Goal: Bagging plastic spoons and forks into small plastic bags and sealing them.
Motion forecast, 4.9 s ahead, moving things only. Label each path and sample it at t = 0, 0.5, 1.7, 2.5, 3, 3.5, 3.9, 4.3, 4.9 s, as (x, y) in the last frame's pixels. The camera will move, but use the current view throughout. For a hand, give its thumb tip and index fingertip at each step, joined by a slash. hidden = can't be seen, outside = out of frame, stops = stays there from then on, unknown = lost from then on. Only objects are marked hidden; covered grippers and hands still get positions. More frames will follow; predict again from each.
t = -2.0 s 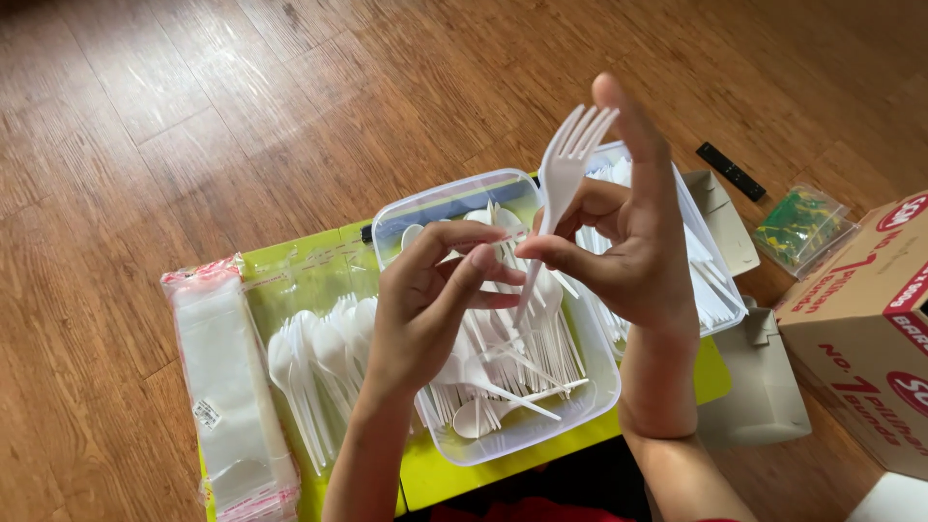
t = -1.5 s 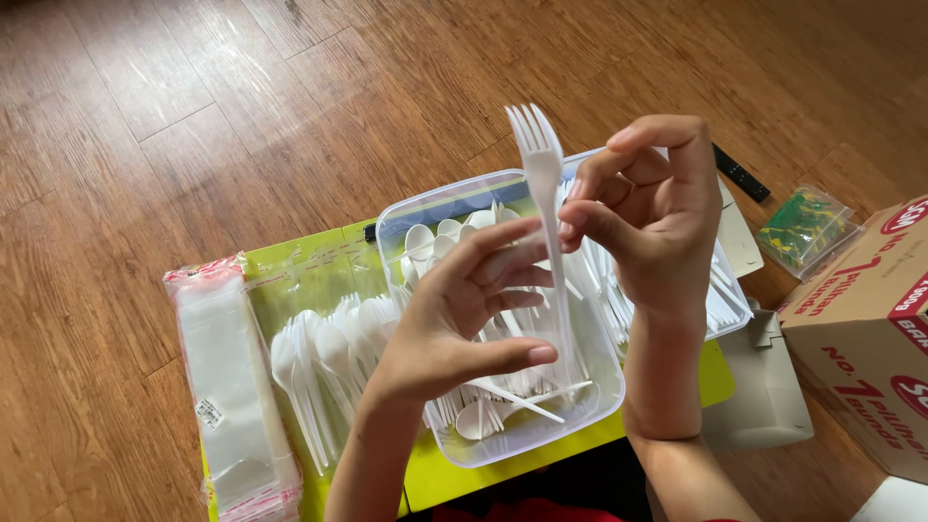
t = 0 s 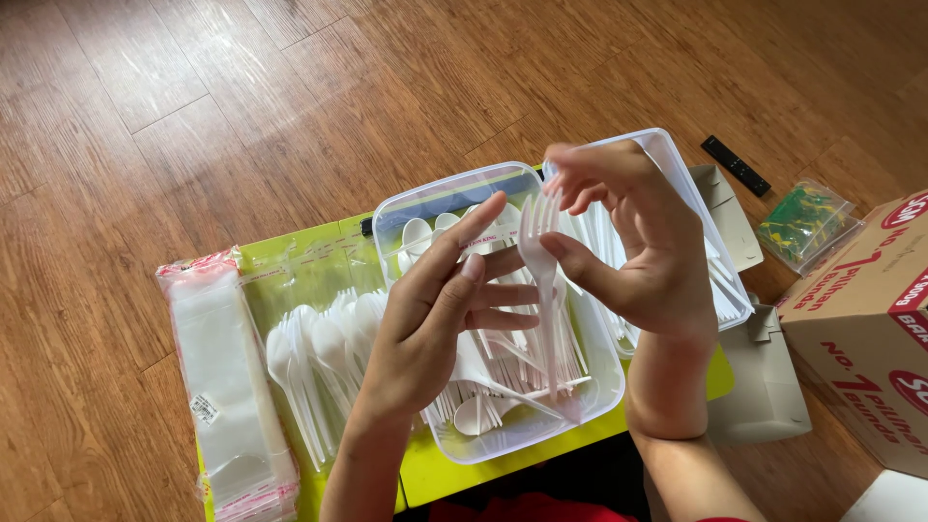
white plastic fork: (548, 297) (472, 296) (448, 293) (586, 346) (570, 323) (569, 320) (564, 319) (548, 328) (539, 340)
small clear plastic bag: (551, 307) (469, 296) (440, 300) (579, 354) (564, 338) (563, 332) (560, 330) (538, 337) (531, 337)
white plastic spoon: hidden hidden (526, 171) (725, 160) (663, 155) (575, 185) (583, 177) (595, 189) (557, 243)
left hand: (475, 260)/(496, 199) (387, 245)/(395, 180) (363, 235)/(368, 169) (548, 267)/(579, 226) (536, 258)/(573, 244) (531, 253)/(563, 232) (536, 252)/(571, 232) (547, 263)/(572, 241) (533, 257)/(561, 251)
right hand: (545, 238)/(561, 156) (544, 198)/(542, 169) (549, 205)/(549, 193) (752, 153)/(730, 61) (657, 164)/(671, 134) (564, 196)/(596, 130) (587, 168)/(635, 107) (609, 167)/(640, 108) (572, 194)/(633, 115)

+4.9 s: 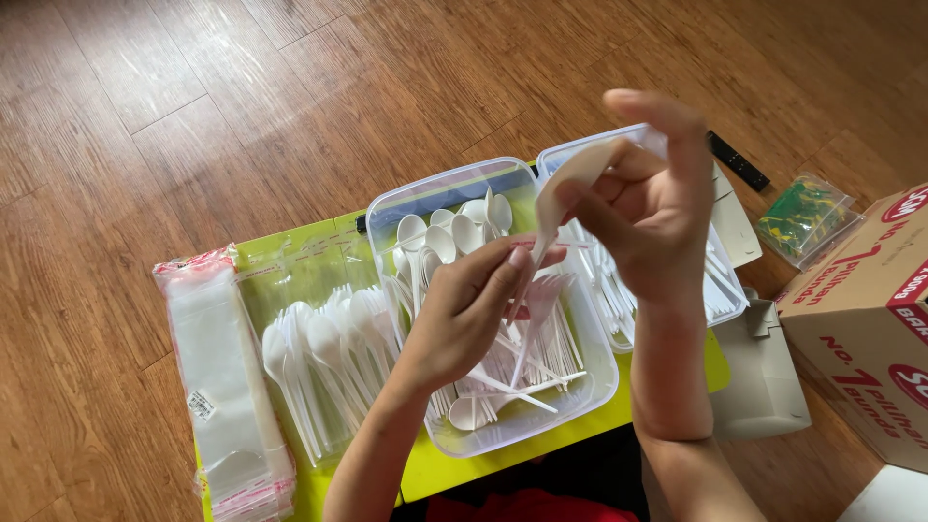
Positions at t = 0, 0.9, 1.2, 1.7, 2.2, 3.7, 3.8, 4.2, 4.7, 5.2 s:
white plastic fork: (529, 336) (528, 308) (530, 302) (533, 291) (537, 280) (367, 352) (373, 348) hidden hidden hidden
small clear plastic bag: (522, 334) (525, 302) (505, 276) (506, 275) (528, 272) (367, 334) (373, 330) (371, 328) (379, 323) (379, 323)
white plastic spoon: (545, 239) (514, 291) (500, 279) (505, 275) (532, 276) (374, 337) (381, 334) (379, 328) (387, 320) (387, 320)
left hand: (523, 254)/(551, 248) (479, 226)/(516, 198) (437, 217)/(467, 178) (452, 313)/(387, 188) (512, 279)/(522, 223) (327, 314)/(325, 294) (332, 308)/(330, 290) (361, 335)/(360, 327) (402, 317)/(351, 270) (279, 385)/(251, 348)
right hand: (560, 190)/(619, 110) (498, 271)/(496, 230) (472, 276)/(487, 193) (500, 271)/(485, 208) (641, 230)/(576, 116) (395, 436)/(389, 409) (397, 442)/(387, 411) (399, 485)/(385, 429) (379, 487)/(385, 413) (384, 495)/(368, 439)

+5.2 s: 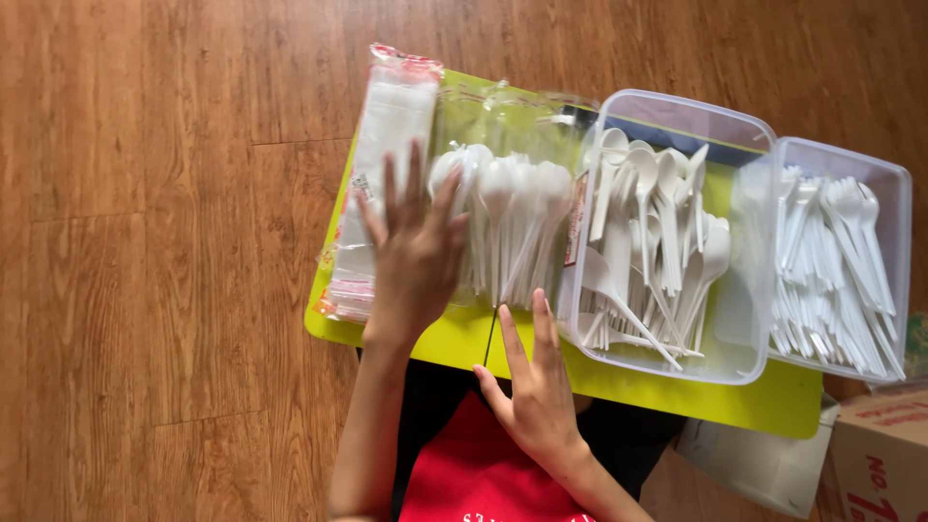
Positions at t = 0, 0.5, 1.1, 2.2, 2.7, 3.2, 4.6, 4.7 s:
small clear plastic bag: hidden hidden (365, 194) (575, 381) (748, 335) (871, 313) (901, 243) (881, 255)
left hand: (461, 219)/(462, 171) (373, 305)/(349, 266) (390, 308)/(377, 309) (397, 339)/(403, 289) (855, 294)/(887, 239) (894, 260)/(912, 198) (904, 240)/(897, 228) (887, 233)/(912, 210)
right hand: (477, 366)/(501, 311) (371, 313)/(369, 275) (386, 292)/(382, 294) (666, 361)/(618, 370) (915, 302)/(798, 324) outside outside outside

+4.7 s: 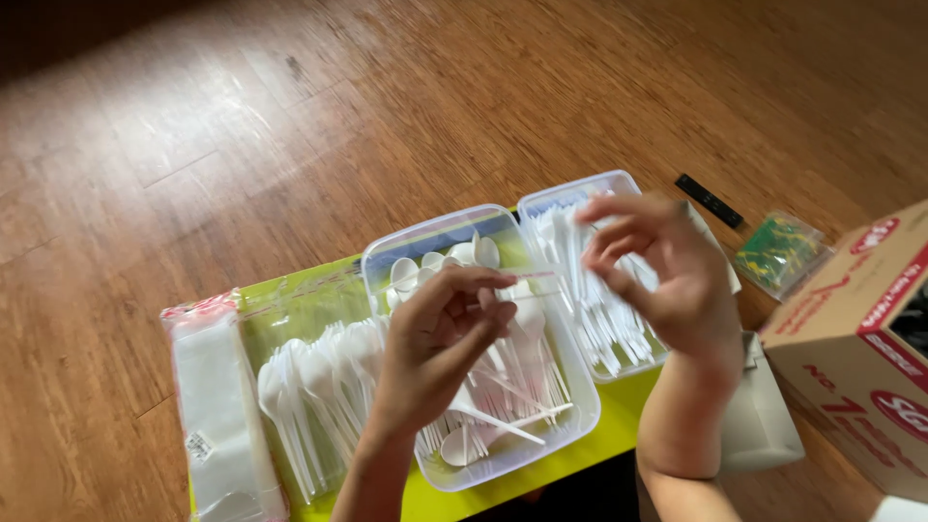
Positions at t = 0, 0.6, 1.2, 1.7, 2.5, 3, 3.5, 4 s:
small clear plastic bag: (515, 331) (532, 336) (524, 335) (523, 339) (517, 373) (506, 366) (507, 355) (494, 343)
white plastic fork: hidden hidden hidden (652, 206) (587, 235) (547, 294) (526, 315) (507, 323)
left hand: (509, 312)/(513, 287) (528, 311)/(530, 280) (526, 302)/(518, 284) (528, 312)/(522, 296) (529, 343)/(523, 333) (500, 318)/(494, 307) (493, 311)/(496, 295) (505, 314)/(494, 261)
right hand: (592, 263)/(600, 210) (624, 234)/(622, 227) (630, 229)/(633, 231) (656, 211)/(666, 160) (590, 221)/(671, 101) (552, 283)/(553, 185) (532, 277)/(540, 207) (532, 280)/(537, 229)

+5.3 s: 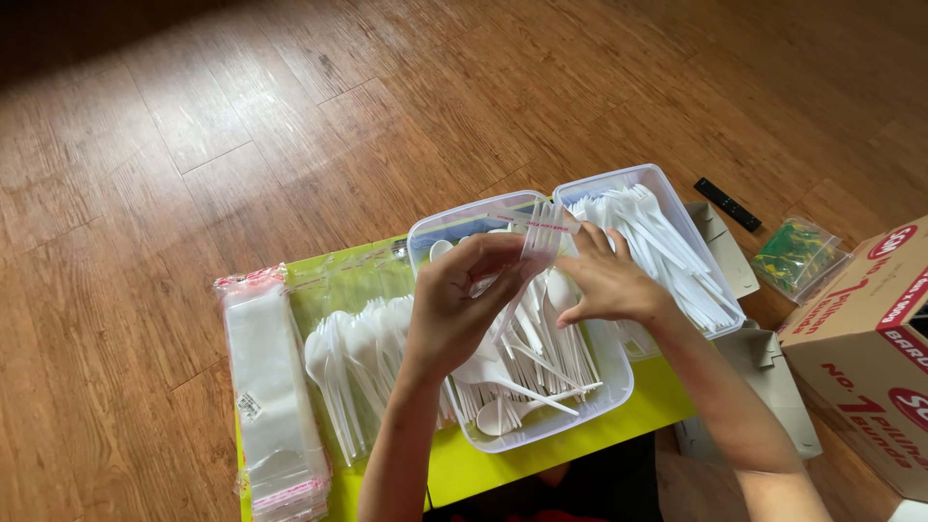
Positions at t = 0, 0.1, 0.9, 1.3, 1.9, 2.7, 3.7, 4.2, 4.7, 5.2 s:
small clear plastic bag: (515, 290) (514, 290) (511, 293) (525, 322) (541, 336) (538, 357) (529, 340) (540, 317) (538, 305) (552, 297)
white plastic fork: (522, 281) (522, 282) (520, 285) (537, 315) (549, 329) (545, 352) (536, 343) (551, 311) (548, 300) (562, 291)
white plastic spoon: hidden hidden (572, 308) (616, 232) (643, 191) (626, 231) (531, 316) (540, 306) (537, 297) (547, 289)
left hand: (536, 268)/(534, 246) (536, 269)/(534, 247) (524, 272)/(523, 249) (549, 299)/(561, 284) (568, 311)/(576, 277) (565, 323)/(572, 304) (552, 307)/(546, 287) (572, 328)/(564, 281) (567, 302)/(554, 280) (570, 303)/(556, 262)
right hand: (556, 333)/(553, 270) (554, 332)/(553, 274) (574, 317)/(548, 274) (654, 209)/(663, 171) (716, 100)/(704, 81) (689, 150)/(688, 125) (559, 279)/(554, 237) (560, 273)/(561, 259) (568, 271)/(561, 259) (582, 257)/(579, 254)

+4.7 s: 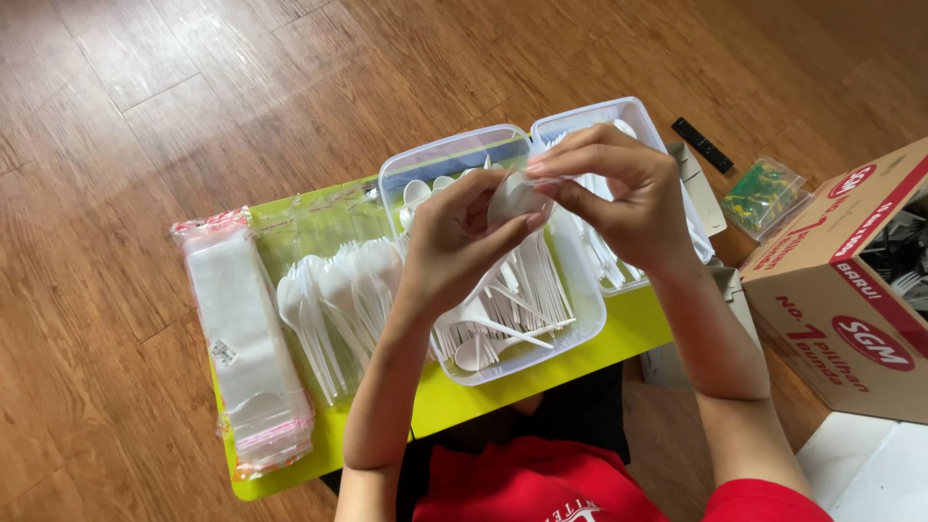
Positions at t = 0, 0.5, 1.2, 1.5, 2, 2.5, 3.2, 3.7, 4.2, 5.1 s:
small clear plastic bag: (512, 220) (525, 213) (535, 214) (513, 188) (500, 193) (528, 237) (338, 318) (275, 330) (301, 306) (311, 313)
white plastic fork: (522, 215) (536, 206) (544, 209) (517, 198) (512, 201) (539, 250) (343, 340) (267, 334) (302, 303) hidden
white plastic spoon: (510, 212) (521, 206) (534, 215) (503, 188) (486, 200) (516, 248) (331, 329) (271, 337) (302, 308) (308, 316)
left hand: (541, 216)/(529, 195) (544, 218)/(531, 177) (540, 241)/(527, 208) (518, 203)/(507, 168) (514, 194)/(486, 140) (525, 248)/(532, 216) (303, 343)/(276, 313) (215, 270)/(201, 263) (270, 233)/(244, 231) (411, 446)/(404, 442)
right hand: (543, 183)/(536, 170) (558, 167)/(555, 164) (601, 147)/(618, 127) (555, 219)/(577, 129) (495, 274)/(501, 232) (512, 282)/(529, 250) (359, 364)/(354, 301) (316, 391)/(321, 349) (335, 366)/(325, 362) (276, 421)/(265, 402)

